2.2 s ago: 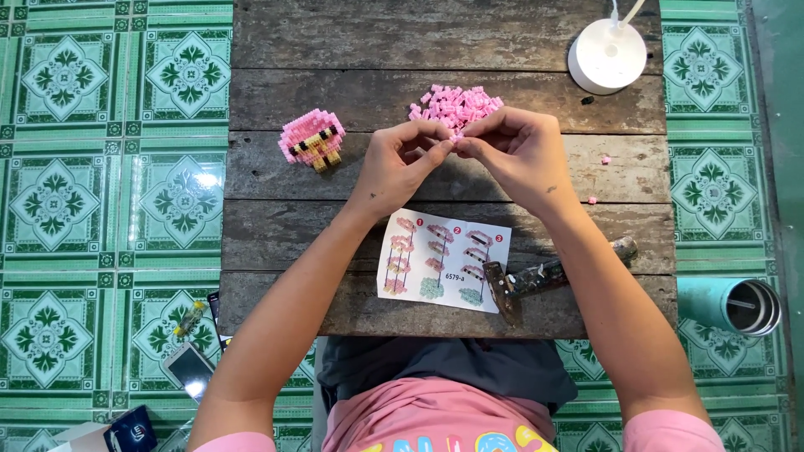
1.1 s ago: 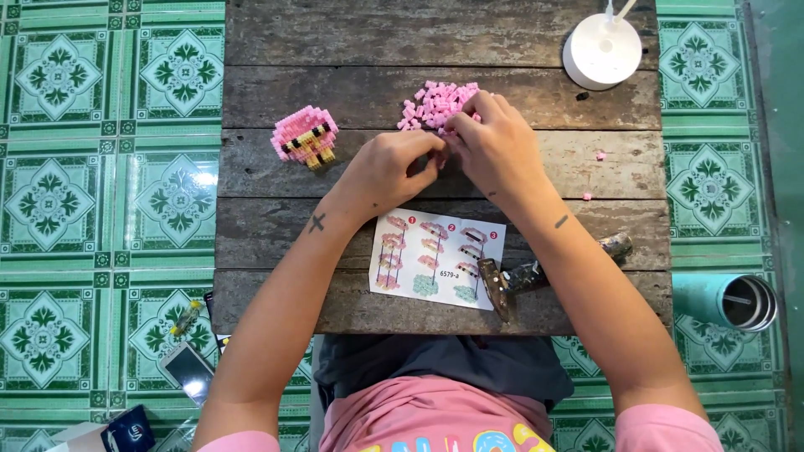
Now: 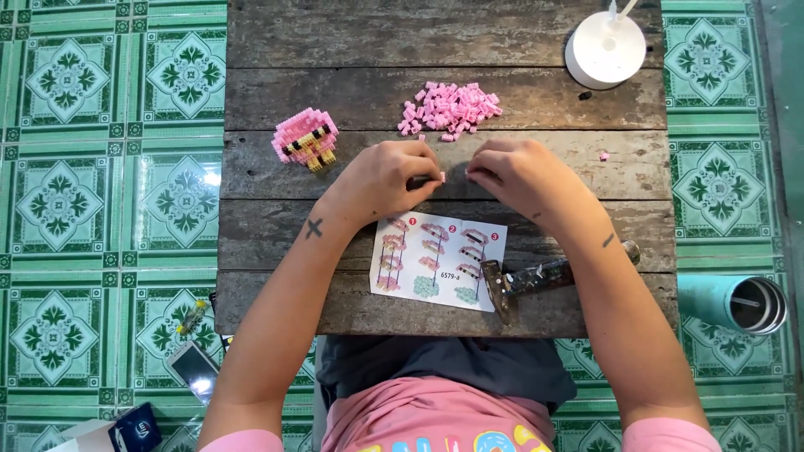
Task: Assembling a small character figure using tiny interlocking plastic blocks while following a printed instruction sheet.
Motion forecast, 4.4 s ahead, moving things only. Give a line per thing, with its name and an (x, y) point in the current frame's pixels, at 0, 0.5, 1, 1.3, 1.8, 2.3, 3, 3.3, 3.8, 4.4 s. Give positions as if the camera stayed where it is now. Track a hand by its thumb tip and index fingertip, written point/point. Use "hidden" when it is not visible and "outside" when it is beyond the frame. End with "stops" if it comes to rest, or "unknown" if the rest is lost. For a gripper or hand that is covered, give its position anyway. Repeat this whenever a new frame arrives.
small pink block assembly: (442, 177) (443, 177) (443, 176) (442, 171) (435, 183) (434, 185) (435, 186) (433, 190) (435, 268) (447, 279)
left hand: (435, 185)/(433, 182) (433, 189)/(430, 185) (434, 188)/(431, 185) (433, 188)/(430, 185) (437, 183)/(441, 176) (438, 190)/(437, 182) (440, 194)/(436, 182) (433, 199)/(434, 184) (437, 273)/(438, 263) (445, 282)/(444, 270)
right hand: (473, 175)/(474, 172) (457, 182)/(457, 175) (457, 184)/(457, 177) (456, 182)/(455, 179) (488, 379)/(455, 342) (506, 351)/(489, 336) (520, 270)/(528, 270) (501, 191)/(514, 180) (472, 140)/(477, 135) (484, 304)/(483, 300)

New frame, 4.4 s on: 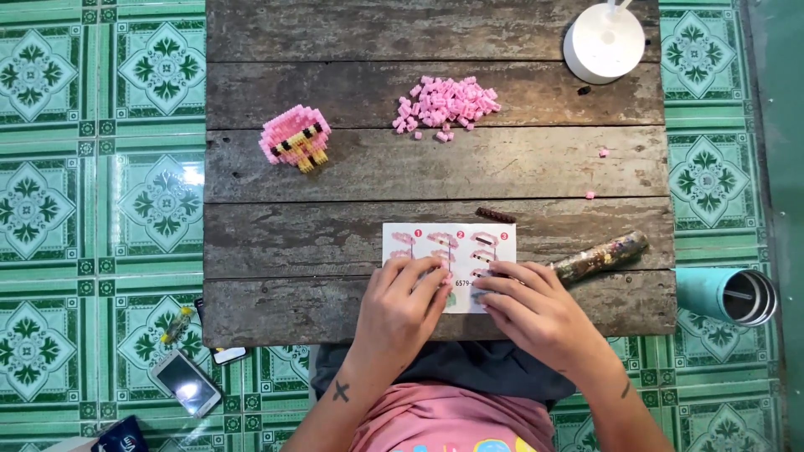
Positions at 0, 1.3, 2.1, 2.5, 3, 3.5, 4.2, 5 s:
paint-spattered hammer: (565, 269) (591, 253) (591, 253) (591, 253) (591, 253) (602, 247) (577, 252) (561, 242)
left hand: (445, 283)/(444, 270) (442, 286)/(440, 280) (429, 286)/(442, 279) (430, 285)/(444, 278) (431, 283)/(445, 276) (435, 284)/(440, 282) (443, 287)/(437, 287) (438, 285)/(440, 279)
right hand: (486, 305)/(486, 301) (467, 293)/(467, 283) (463, 285)/(456, 283) (463, 282)/(457, 281) (462, 276)/(455, 275) (539, 291)/(528, 253) (498, 291)/(499, 262) (441, 138)/(456, 136)

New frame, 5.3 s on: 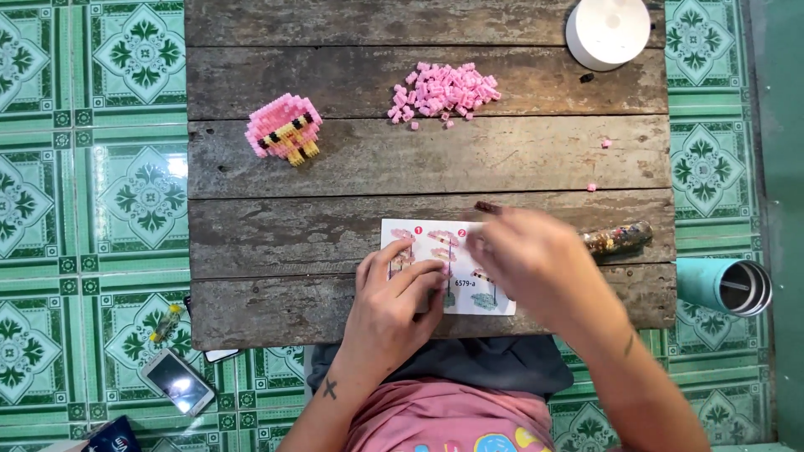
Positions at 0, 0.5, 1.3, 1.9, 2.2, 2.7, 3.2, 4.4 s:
paint-spattered hammer: (588, 244) (588, 244) (588, 244) (588, 244) (588, 244) (593, 266) (601, 270) (541, 274)
small pink block assembly: (445, 271) (442, 281) (446, 271) (447, 270) (446, 268) (447, 270) (448, 266) (449, 246)
left hand: (440, 286)/(440, 281) (440, 290)/(441, 283) (439, 289)/(439, 281) (436, 289)/(440, 283) (437, 289)/(440, 283) (441, 289)/(441, 285) (444, 287)/(446, 277) (445, 270)/(447, 254)
right hand: (470, 241)/(490, 250) (468, 309)/(464, 296) (454, 278)/(454, 269) (455, 279)/(449, 267) (455, 289)/(450, 271) (500, 302)/(500, 274) (488, 312)/(488, 296) (460, 104)/(468, 102)

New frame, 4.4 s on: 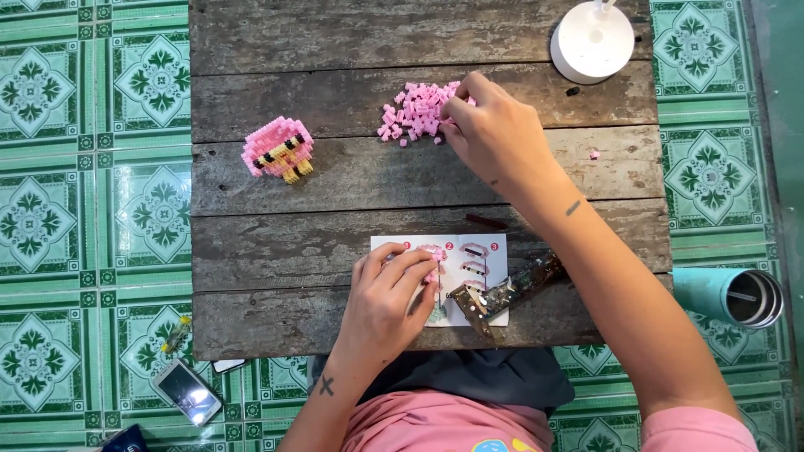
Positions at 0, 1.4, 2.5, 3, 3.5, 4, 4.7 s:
tiny pink block: hidden hidden hidden (430, 144) (480, 176) stops
right hand: (446, 120)/(454, 118) (456, 256)/(455, 256) (460, 206)/(462, 208) (441, 151)/(434, 141) (487, 179)/(489, 170) (482, 259)/(479, 250) (479, 261)/(480, 264)

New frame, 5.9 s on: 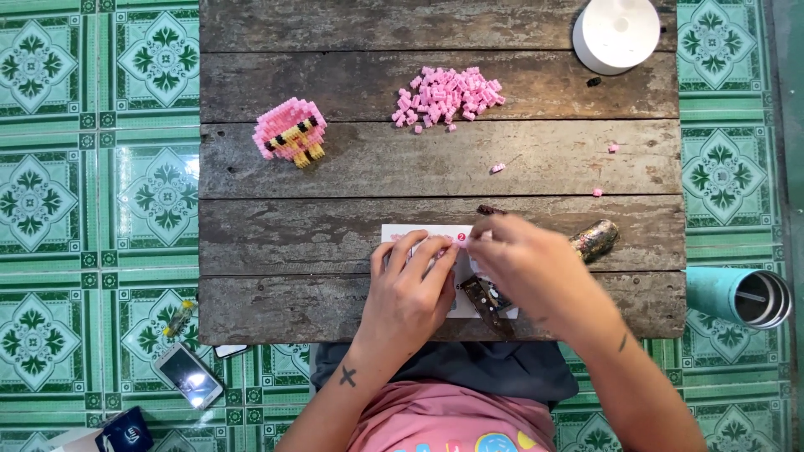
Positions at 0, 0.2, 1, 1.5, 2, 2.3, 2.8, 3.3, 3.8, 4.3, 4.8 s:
tiny pink block: (498, 167) (498, 167) (503, 240) (476, 249) hidden hidden hidden hidden hidden hidden hidden
right hand: (474, 251)/(472, 254) (507, 171)/(499, 166) (505, 250)/(508, 253) (485, 252)/(484, 257) (485, 253)/(483, 257) (484, 252)/(482, 257) (484, 256)/(485, 259) (459, 127)/(458, 118) (453, 120)/(456, 109) (464, 139)/(471, 132) (514, 256)/(517, 250)

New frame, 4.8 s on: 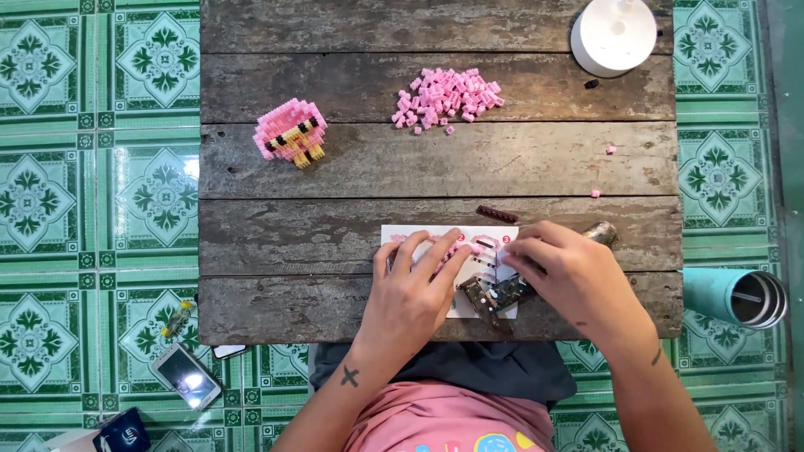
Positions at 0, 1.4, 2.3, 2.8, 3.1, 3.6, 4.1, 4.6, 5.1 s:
right hand: (514, 256)/(516, 250) (489, 260)/(489, 258) (490, 257)/(493, 255) (491, 254)/(487, 253) (489, 254)/(484, 252) (492, 258)/(488, 255) (493, 225)/(493, 228) (480, 111)/(494, 127) (475, 126)/(488, 131)

